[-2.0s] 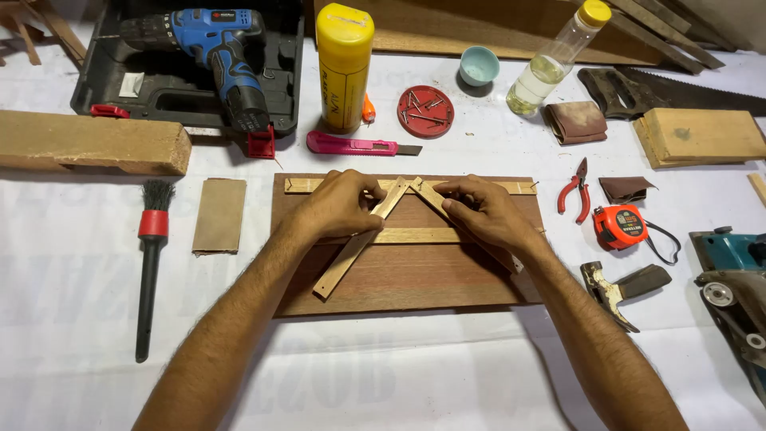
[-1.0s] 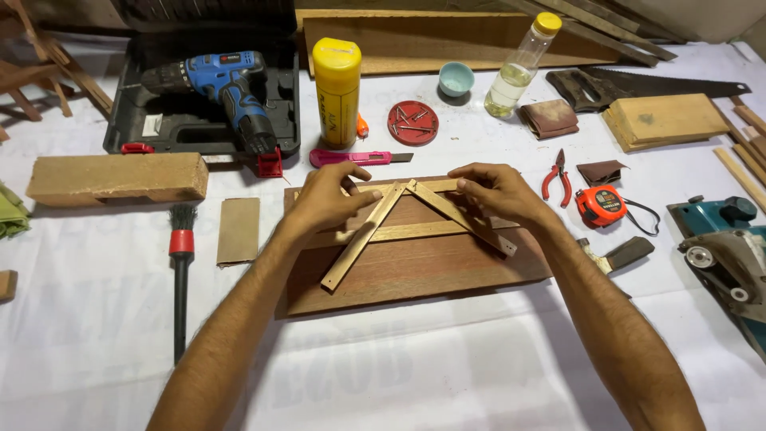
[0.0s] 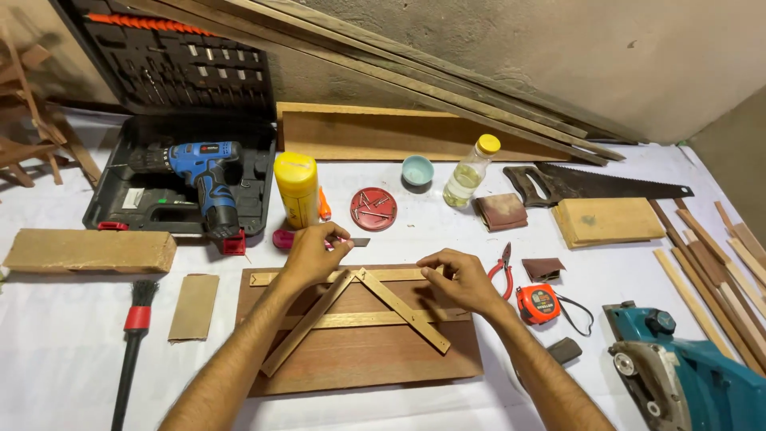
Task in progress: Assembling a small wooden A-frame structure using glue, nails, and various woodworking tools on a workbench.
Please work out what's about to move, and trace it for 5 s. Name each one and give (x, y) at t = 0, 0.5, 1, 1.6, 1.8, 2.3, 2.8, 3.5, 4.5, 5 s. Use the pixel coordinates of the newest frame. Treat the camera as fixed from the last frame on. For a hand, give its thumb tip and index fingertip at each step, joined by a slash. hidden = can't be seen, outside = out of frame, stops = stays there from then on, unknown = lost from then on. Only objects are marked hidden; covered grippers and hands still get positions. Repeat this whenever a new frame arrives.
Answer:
claw hammer: (560, 352) (560, 352) (560, 352) (560, 352) (560, 352) (560, 352) (538, 365) (552, 323) (413, 253) (396, 257)
small metal nail: hidden hidden hidden (421, 222) (429, 263) (527, 357) (580, 334) (428, 335) (327, 270) (332, 276)
left hand: (351, 243)/(345, 236) (370, 224)/(370, 225) (371, 227)/(368, 222) (415, 232)/(418, 225) (417, 260)/(420, 253) (503, 328)/(502, 321) (554, 321)/(551, 315) (418, 306)/(415, 300) (330, 263)/(332, 261) (338, 269)/(337, 265)
right hand: (425, 273)/(421, 265) (424, 243)/(426, 235) (417, 252)/(423, 238) (433, 257)/(428, 251) (457, 283)/(450, 273) (562, 365)/(559, 342) (561, 385)/(551, 357) (566, 354)/(556, 352) (409, 267)/(412, 276) (389, 268)/(392, 278)

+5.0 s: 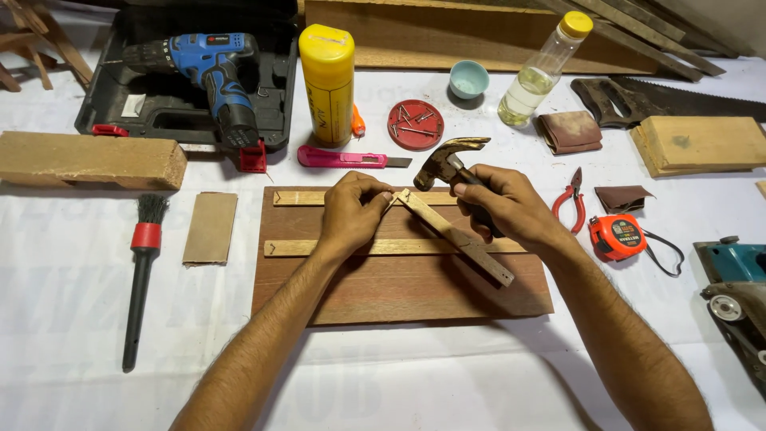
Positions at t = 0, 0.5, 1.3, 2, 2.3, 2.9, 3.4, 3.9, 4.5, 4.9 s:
claw hammer: (462, 178) (437, 165) (423, 188) (434, 189) (435, 183) (418, 195) (538, 225) (606, 293) (628, 310) (624, 312)
left hand: (391, 194)/(390, 190) (390, 197)/(388, 196) (392, 197)/(390, 194) (392, 202)/(385, 188) (376, 229)/(360, 215) (379, 232)/(362, 224) (428, 233)/(406, 206) (577, 292)/(604, 280) (594, 303)/(612, 281) (437, 273)/(443, 249)
right hand: (460, 187)/(462, 200) (433, 181)/(439, 182) (421, 204)/(430, 198) (433, 205)/(442, 213) (431, 198)/(440, 202) (415, 211)/(430, 219) (542, 249)/(555, 241) (627, 329)/(646, 312) (641, 300)/(650, 288) (484, 273)/(491, 255)

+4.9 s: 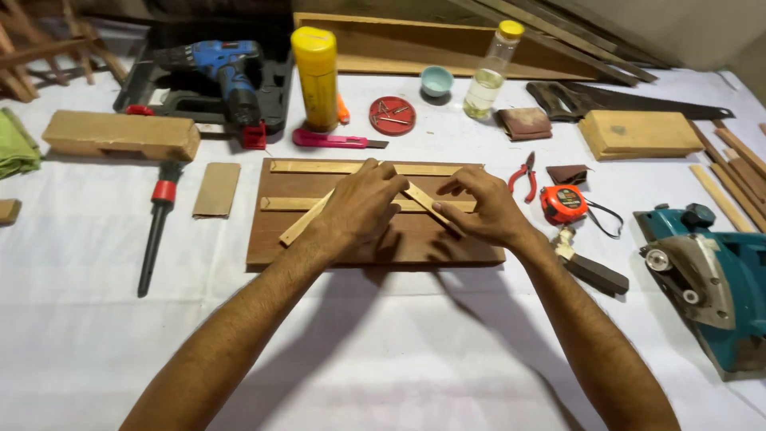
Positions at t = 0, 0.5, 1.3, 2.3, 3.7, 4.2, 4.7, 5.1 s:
short light wooden strip: (309, 218) (321, 198) (329, 199) (344, 188) (319, 217) stops
small metal nail: hidden hidden hidden hidden hidden hidden (472, 125) (484, 141)
left hand: (398, 209)/(403, 190) (310, 220)/(291, 212) (314, 223)/(296, 220) (332, 206)/(307, 198) (394, 120)/(394, 120) (409, 108)/(405, 104) (468, 128)/(475, 125) (483, 147)/(483, 138)
right hand: (436, 208)/(442, 194) (348, 210)/(355, 195) (344, 209)/(350, 198) (361, 203)/(359, 188) (429, 112)/(428, 109) (445, 112)/(446, 109) (511, 154)/(519, 134) (538, 171)/(542, 156)

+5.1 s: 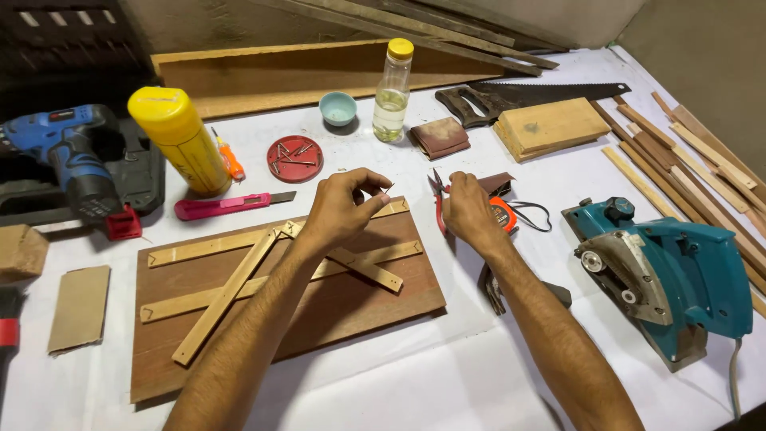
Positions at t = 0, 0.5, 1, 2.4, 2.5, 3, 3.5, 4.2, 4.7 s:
red-handled pliers: (440, 199) (464, 136) (402, 147) (332, 216) (332, 216) (339, 218) (343, 223) (346, 228) (351, 217)
small metal nail: (388, 190) (370, 194) (337, 176) (294, 203) (294, 203) (310, 204) (315, 214) (319, 219) (325, 206)
left hand: (387, 198)/(386, 186) (371, 203)/(372, 186) (334, 184)/(341, 171) (297, 207)/(284, 196) (297, 209)/(284, 197) (309, 212)/(304, 213) (334, 220)/(304, 231) (334, 223)/(314, 236) (326, 211)/(321, 214)
right hand: (454, 196)/(455, 179) (495, 165)/(491, 170) (401, 161)/(402, 189) (334, 237)/(326, 240) (334, 236)/(330, 241) (332, 235)/(335, 240) (331, 233)/(347, 236) (344, 232)/(344, 229) (346, 232)/(358, 232)

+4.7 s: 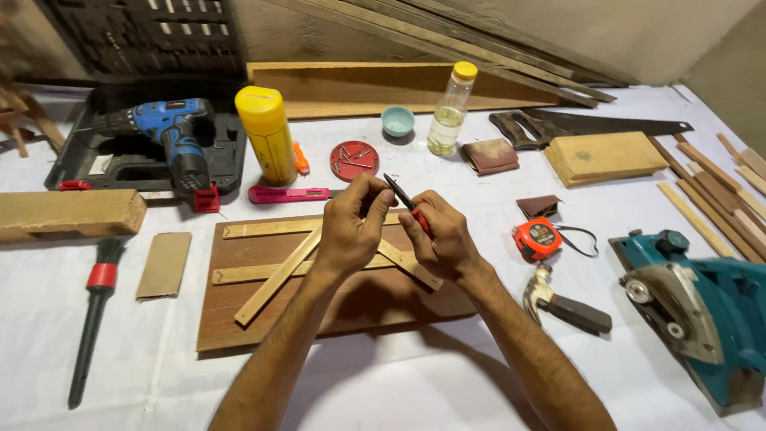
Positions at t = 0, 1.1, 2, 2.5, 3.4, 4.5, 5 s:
claw hammer: (560, 305) (542, 293) (386, 211) (325, 213) (331, 227) (283, 221) (285, 222)
red-handled pliers: (409, 205) (469, 229) stops
short light wooden strip: (283, 273) (283, 273) (283, 273) (268, 263) (241, 282) (207, 273) (191, 274)
small metal nail: (390, 189) (521, 236) (275, 232) (255, 292) (227, 321) (252, 274) (266, 264)
left hand: (391, 192)/(385, 196) (523, 236)/(515, 233) (274, 232)/(268, 228) (254, 293)/(251, 289) (224, 329)/(223, 322) (248, 279)/(251, 269) (264, 270)/(265, 260)
right hand: (403, 217)/(413, 220) (544, 308)/(549, 286) (382, 215)/(393, 226) (334, 224)/(337, 239) (327, 245)/(338, 245) (284, 253)/(304, 229) (284, 253)/(306, 231)

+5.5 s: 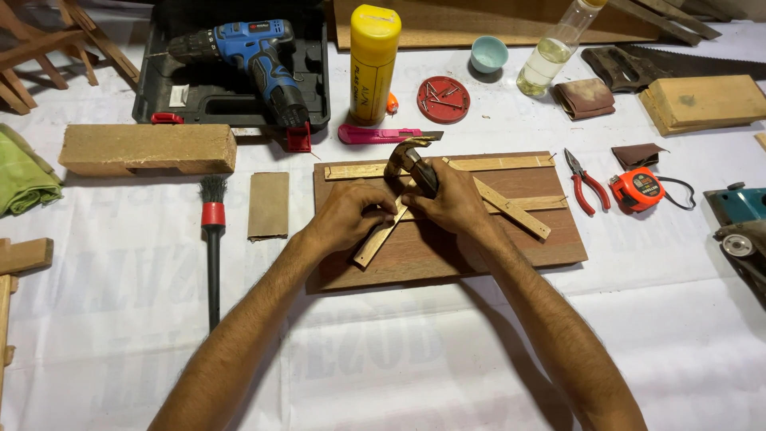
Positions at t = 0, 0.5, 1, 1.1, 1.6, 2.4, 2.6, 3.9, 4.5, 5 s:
claw hammer: (418, 168) (416, 167) (417, 167) (417, 166) (461, 191) (424, 208) (441, 192) (425, 212) (553, 176) (667, 239)
left hand: (392, 219)/(393, 211) (390, 216)/(392, 208) (388, 218)/(390, 210) (391, 217)/(391, 210) (395, 220)/(393, 213) (391, 213)/(388, 211) (392, 214)/(390, 211) (389, 216)/(386, 214) (444, 213)/(452, 196) (633, 248)/(649, 224)
right hand: (403, 200)/(420, 173) (402, 200)/(418, 173) (403, 199)/(420, 174) (403, 199)/(421, 174) (451, 207)/(463, 203) (426, 226)/(437, 217) (431, 213)/(438, 202) (426, 229)/(440, 226) (553, 194)/(555, 196) (660, 260)/(682, 247)

